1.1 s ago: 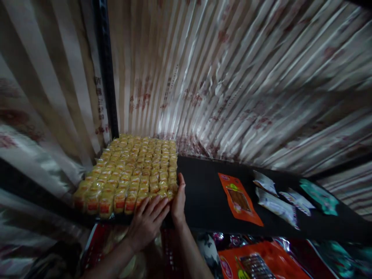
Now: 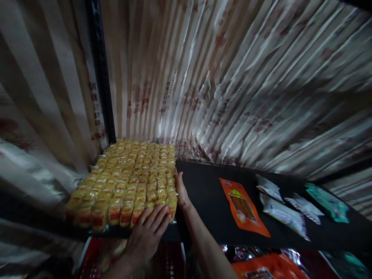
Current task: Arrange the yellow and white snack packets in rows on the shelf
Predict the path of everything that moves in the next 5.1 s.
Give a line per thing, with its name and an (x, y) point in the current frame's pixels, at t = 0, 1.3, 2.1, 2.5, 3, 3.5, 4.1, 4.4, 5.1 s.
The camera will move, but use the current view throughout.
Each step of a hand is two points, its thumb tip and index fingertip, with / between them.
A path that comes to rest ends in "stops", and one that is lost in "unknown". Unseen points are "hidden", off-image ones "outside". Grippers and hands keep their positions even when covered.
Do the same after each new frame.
left hand: (164, 230)/(171, 216) (162, 230)/(170, 217) (149, 242)/(155, 224) (150, 240)/(154, 221) (150, 240)/(155, 219) (151, 239)/(155, 219) (138, 237)/(143, 222) (125, 234)/(132, 224) (128, 228)/(132, 223)
right hand: (183, 170)/(174, 164) (192, 169)/(183, 162) (172, 217)/(180, 201) (170, 217)/(178, 201) (163, 213)/(175, 199) (163, 211)/(173, 200) (162, 211)/(173, 199) (163, 211)/(173, 199) (163, 211)/(179, 198)

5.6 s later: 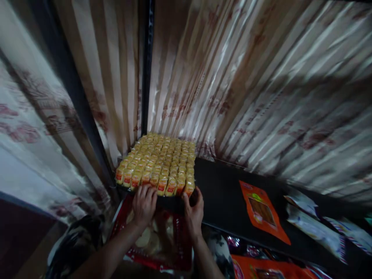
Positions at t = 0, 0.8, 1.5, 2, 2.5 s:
left hand: (155, 191)/(157, 191) (138, 190)/(140, 190) (148, 232)/(151, 227) (159, 238)/(162, 240) (155, 224)/(159, 224)
right hand: (187, 194)/(195, 188) (190, 201)/(189, 200) (173, 242)/(168, 237) unknown

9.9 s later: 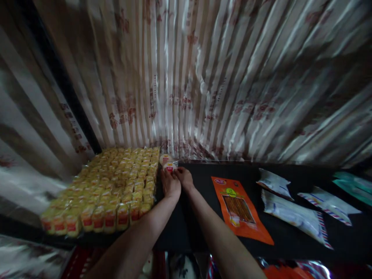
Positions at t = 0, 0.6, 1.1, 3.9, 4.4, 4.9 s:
left hand: (172, 176)/(165, 169) (169, 168)/(169, 166) (177, 182)/(178, 179) unknown

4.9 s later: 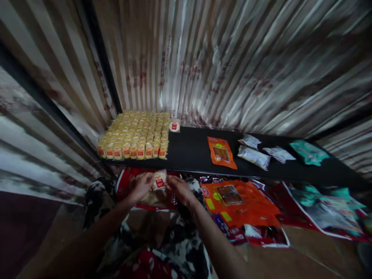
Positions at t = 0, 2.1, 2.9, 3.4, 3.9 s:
round white snack packet with red label: (159, 181) (176, 128) stops
left hand: (156, 178)/(156, 178) (182, 132)/(183, 132) unknown
right hand: (168, 176)/(165, 179) (183, 131)/(185, 130) unknown

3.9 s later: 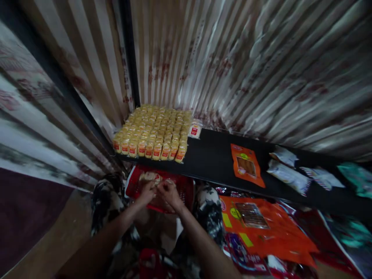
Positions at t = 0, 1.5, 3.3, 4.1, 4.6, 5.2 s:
round white snack packet with red label: (159, 187) (208, 167) (197, 131) (195, 133) stops
left hand: (158, 189)/(160, 183) (203, 165)/(207, 158) (200, 139)/(201, 138) (181, 194)/(186, 193) unknown
right hand: (159, 185)/(159, 188) (211, 170)/(211, 165) (200, 139)/(202, 136) (184, 193)/(181, 186) (169, 193)/(168, 192) (165, 190)/(165, 189)

